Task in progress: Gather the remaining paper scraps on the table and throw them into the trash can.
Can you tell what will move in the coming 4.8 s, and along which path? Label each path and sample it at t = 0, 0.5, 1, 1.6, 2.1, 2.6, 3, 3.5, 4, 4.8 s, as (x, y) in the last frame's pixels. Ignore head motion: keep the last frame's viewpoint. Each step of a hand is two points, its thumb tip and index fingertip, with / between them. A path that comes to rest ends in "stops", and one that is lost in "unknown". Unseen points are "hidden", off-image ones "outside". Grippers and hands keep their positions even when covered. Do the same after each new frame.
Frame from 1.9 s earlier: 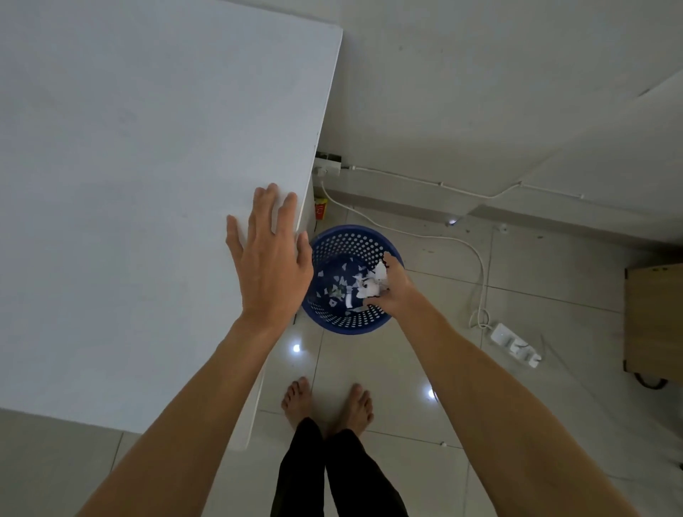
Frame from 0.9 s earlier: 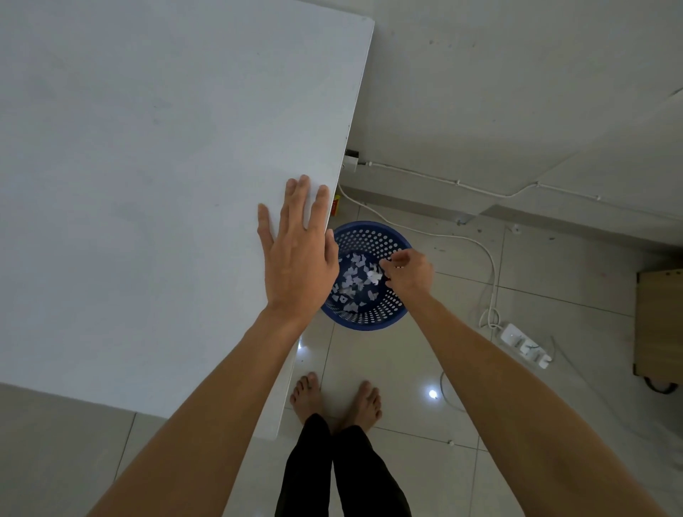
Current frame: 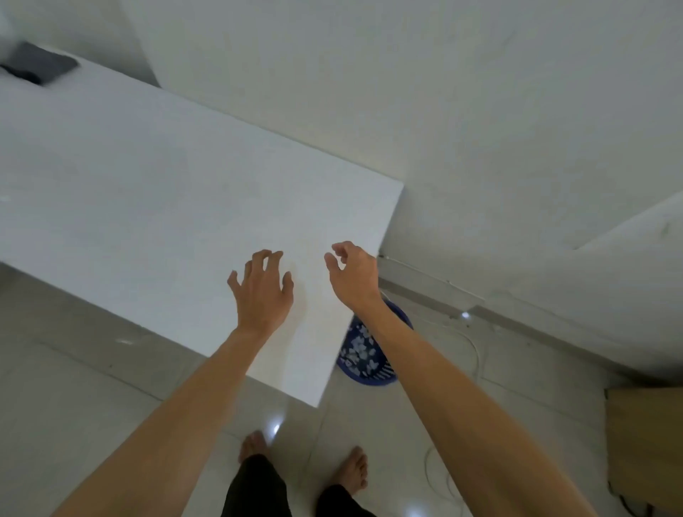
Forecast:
small bunch of white paper scraps: hidden (6, 189) (6, 189) (5, 192) (1, 195) (1, 196) (1, 197) (17, 210) (40, 188) (227, 245)
left hand: (283, 277)/(278, 258) (31, 242)/(25, 220) outside outside outside outside outside outside outside (166, 230)/(182, 207)
right hand: (329, 254)/(335, 248) (86, 212)/(102, 203) (11, 189)/(19, 180) (32, 186)/(9, 183) (15, 182)/(19, 174) (20, 212)/(12, 202) (3, 194)/(6, 189) (13, 212)/(18, 209) (30, 185)/(31, 182) (221, 244)/(222, 246)

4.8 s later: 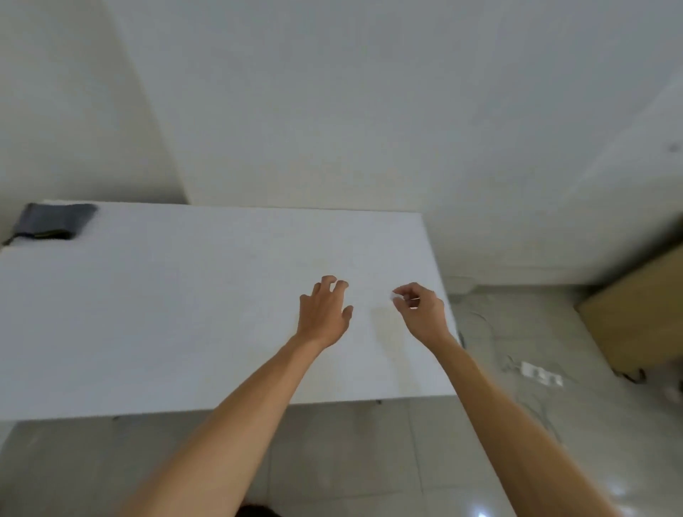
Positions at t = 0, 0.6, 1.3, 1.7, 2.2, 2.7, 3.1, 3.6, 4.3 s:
small bunch of white paper scraps: (397, 296) (498, 314) (467, 316) hidden hidden hidden hidden hidden hidden
left hand: (349, 305)/(344, 285) (443, 306)/(436, 293) (448, 293)/(429, 278) (446, 294)/(427, 278) (427, 289)/(414, 277) (347, 312)/(326, 299) (203, 367)/(180, 355) (67, 326)/(51, 313) (35, 237)/(34, 231)
right hand: (396, 297)/(395, 298) (499, 313)/(500, 315) (470, 317)/(469, 316) (469, 310)/(467, 308) (453, 275)/(448, 274) (376, 276)/(367, 265) (259, 308)/(249, 292) (142, 284)/(148, 266) (102, 222)/(127, 204)

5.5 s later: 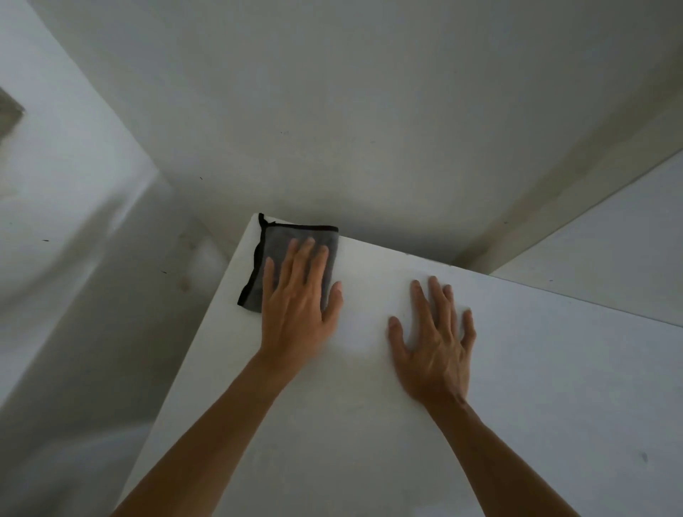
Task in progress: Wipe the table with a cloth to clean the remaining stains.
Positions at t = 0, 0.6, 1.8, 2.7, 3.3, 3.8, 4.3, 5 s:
gray cloth with black trim: (292, 264) (330, 266) (306, 266) (441, 295) (514, 338) (340, 273) (517, 355) (382, 306)
left hand: (334, 283)/(316, 248) (341, 289)/(355, 259) (298, 291)/(321, 260) (430, 303)/(441, 266) (546, 361)/(540, 322) (358, 266)/(348, 252) (551, 372)/(540, 330) (409, 313)/(402, 280)
right hand: (398, 318)/(424, 284) (398, 318)/(423, 285) (400, 318)/(423, 285) (576, 343)/(595, 320) (592, 343)/(606, 322) (588, 344)/(603, 322) (589, 343)/(602, 318) (447, 321)/(458, 282)

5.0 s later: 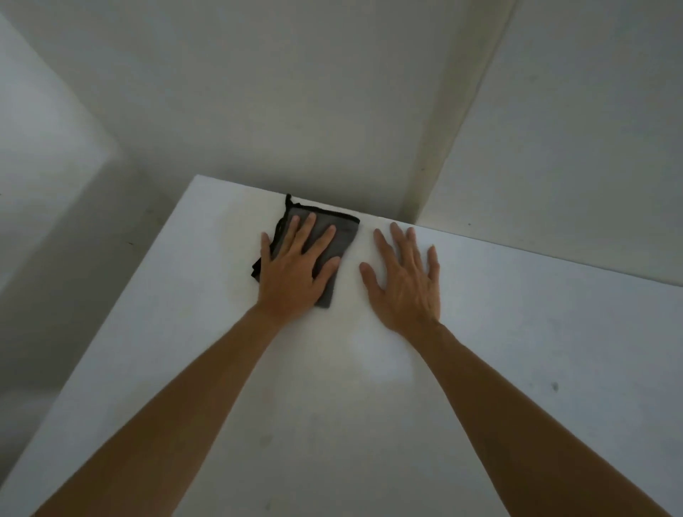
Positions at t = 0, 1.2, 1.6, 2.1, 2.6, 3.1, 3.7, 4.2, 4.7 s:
gray cloth with black trim: (307, 252) (286, 305) (201, 305) (286, 373) (267, 467) (31, 384) (134, 482) outside outside
left hand: (333, 258)/(330, 229) (295, 320)/(308, 299) (210, 305)/(209, 290) (305, 387)/(306, 352) (296, 483)/(290, 430) (30, 389)/(34, 363) (123, 513)/(133, 477) outside outside
right hand: (367, 264)/(383, 230) (366, 266)/(383, 231) (360, 307)/(369, 274) (436, 386)/(451, 353) (343, 386)/(356, 346) (339, 387)/(354, 349) (230, 454)/(237, 407) (218, 469)/(233, 416) (221, 467)/(232, 418)

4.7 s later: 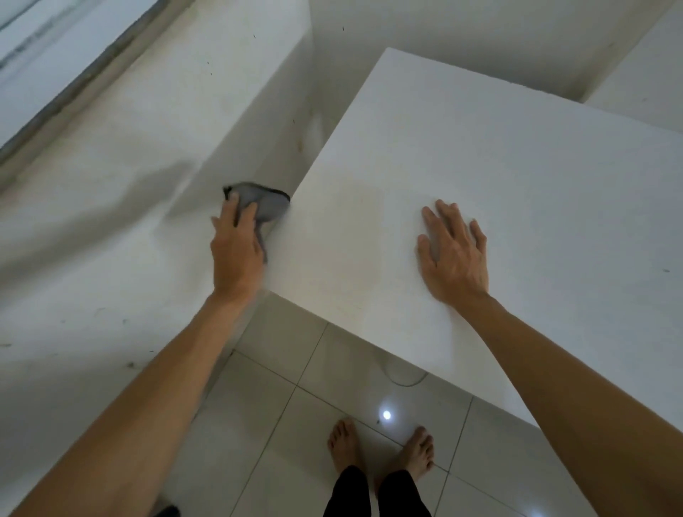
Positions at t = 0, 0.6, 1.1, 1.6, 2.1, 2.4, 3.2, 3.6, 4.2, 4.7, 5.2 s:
gray cloth with black trim: (254, 211) (316, 233) (362, 244) (401, 223) (410, 262) (432, 249) (483, 221) (503, 205) (490, 159) (388, 79) (366, 59)
left hand: (251, 229)/(249, 207) (340, 246)/(316, 212) (367, 255)/(370, 229) (399, 246)/(412, 227) (433, 303)/(438, 255) (423, 278)/(448, 245) (507, 238)/(505, 204) (521, 222)/(529, 195) (517, 167)/(514, 141) (401, 74)/(394, 61) (367, 55)/(357, 57)
right hand: (427, 236)/(432, 211) (488, 238)/(497, 212) (514, 234)/(526, 210) (513, 233)/(522, 212) (514, 232)/(524, 211) (548, 223)/(557, 200) (643, 209)/(654, 188) (640, 194)/(646, 177) (563, 140)/(568, 118) (485, 99)/(489, 77) (481, 98)/(484, 78)

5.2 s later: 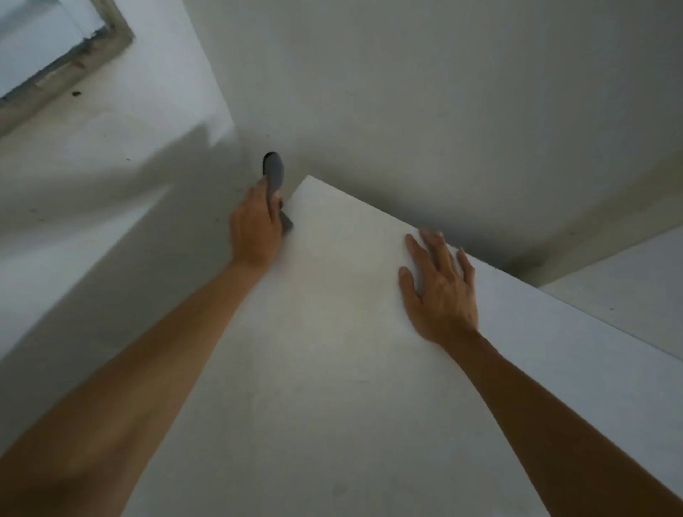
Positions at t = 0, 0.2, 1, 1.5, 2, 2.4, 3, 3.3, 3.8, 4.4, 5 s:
gray cloth with black trim: (273, 194) (311, 268) (264, 448) (131, 393) (287, 322) (429, 290) (511, 322) (599, 370) (597, 338) (524, 373) (539, 338)
left hand: (271, 194)/(265, 187) (325, 289)/(332, 258) (302, 499)/(297, 442) (140, 358)/(138, 351) (327, 317)/(316, 286) (474, 291)/(461, 260) (565, 303)/(519, 295) (656, 392)/(622, 352) (619, 341)/(560, 329) (572, 388)/(520, 337) (575, 342)/(545, 312)
right hand: (409, 268)/(417, 237) (409, 268)/(417, 239) (403, 275)/(413, 245) (383, 292)/(388, 260) (461, 303)/(463, 271) (641, 371)/(632, 340) outside outside outside outside outside

